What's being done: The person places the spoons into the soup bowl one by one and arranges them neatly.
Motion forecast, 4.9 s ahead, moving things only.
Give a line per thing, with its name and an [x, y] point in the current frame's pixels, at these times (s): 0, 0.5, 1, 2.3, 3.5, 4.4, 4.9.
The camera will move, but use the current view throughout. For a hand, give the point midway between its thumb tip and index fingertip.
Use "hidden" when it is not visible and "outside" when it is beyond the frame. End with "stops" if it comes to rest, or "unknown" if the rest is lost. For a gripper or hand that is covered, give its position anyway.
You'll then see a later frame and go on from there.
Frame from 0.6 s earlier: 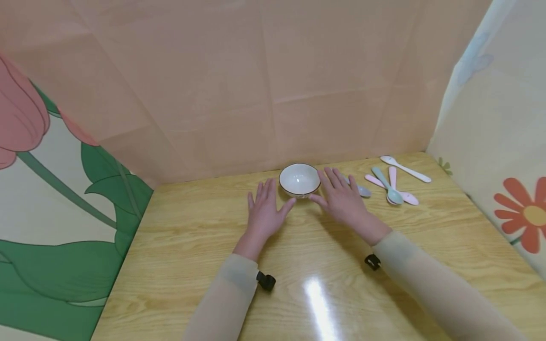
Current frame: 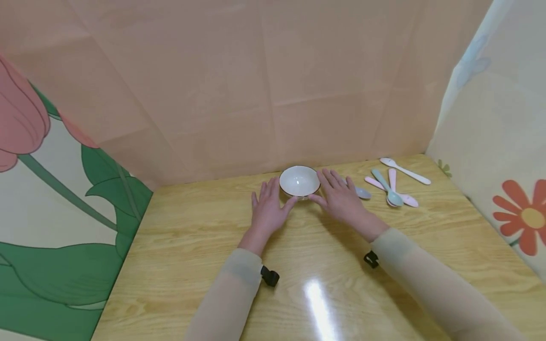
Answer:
white soup bowl with dark rim: [299, 182] [299, 182] [299, 182] [294, 193] [287, 205] stops
right hand: [324, 184] [322, 184] [323, 185] [319, 197] [315, 211] [328, 200] [337, 187]

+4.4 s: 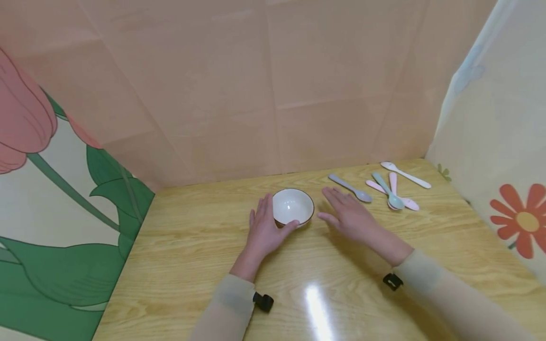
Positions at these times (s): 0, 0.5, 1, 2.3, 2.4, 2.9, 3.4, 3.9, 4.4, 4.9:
lavender-blue plastic spoon: [351, 189] [351, 189] [351, 189] [351, 189] [351, 189] [351, 189] [341, 188] [342, 190] [340, 194] [338, 195]
right hand: [332, 203] [340, 189] [345, 184] [352, 179] [352, 179] [352, 181] stops

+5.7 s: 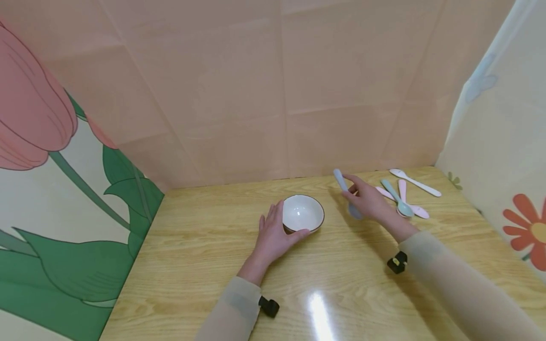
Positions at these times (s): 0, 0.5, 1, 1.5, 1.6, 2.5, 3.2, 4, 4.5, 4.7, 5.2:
lavender-blue plastic spoon: [347, 194] [340, 192] [329, 192] [317, 192] [315, 193] [301, 202] [297, 204] stops
right hand: [352, 183] [344, 181] [334, 179] [323, 180] [320, 180] [306, 189] [300, 194] [298, 200] [299, 200] [301, 199] [317, 194]

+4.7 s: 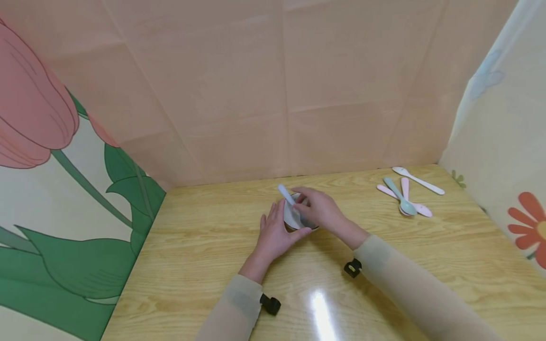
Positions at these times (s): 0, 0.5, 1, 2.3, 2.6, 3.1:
right hand: [303, 197] [319, 192] [341, 185] [390, 171] [399, 171] [406, 175]

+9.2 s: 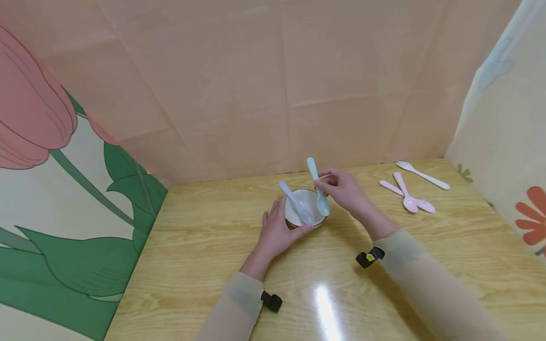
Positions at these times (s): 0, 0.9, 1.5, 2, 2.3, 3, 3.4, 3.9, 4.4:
mint green plastic spoon: [318, 187] [304, 196] [301, 199] stops
right hand: [326, 179] [310, 190] [307, 192] [307, 192] [307, 193] [306, 195] [308, 195] [323, 185] [348, 176]

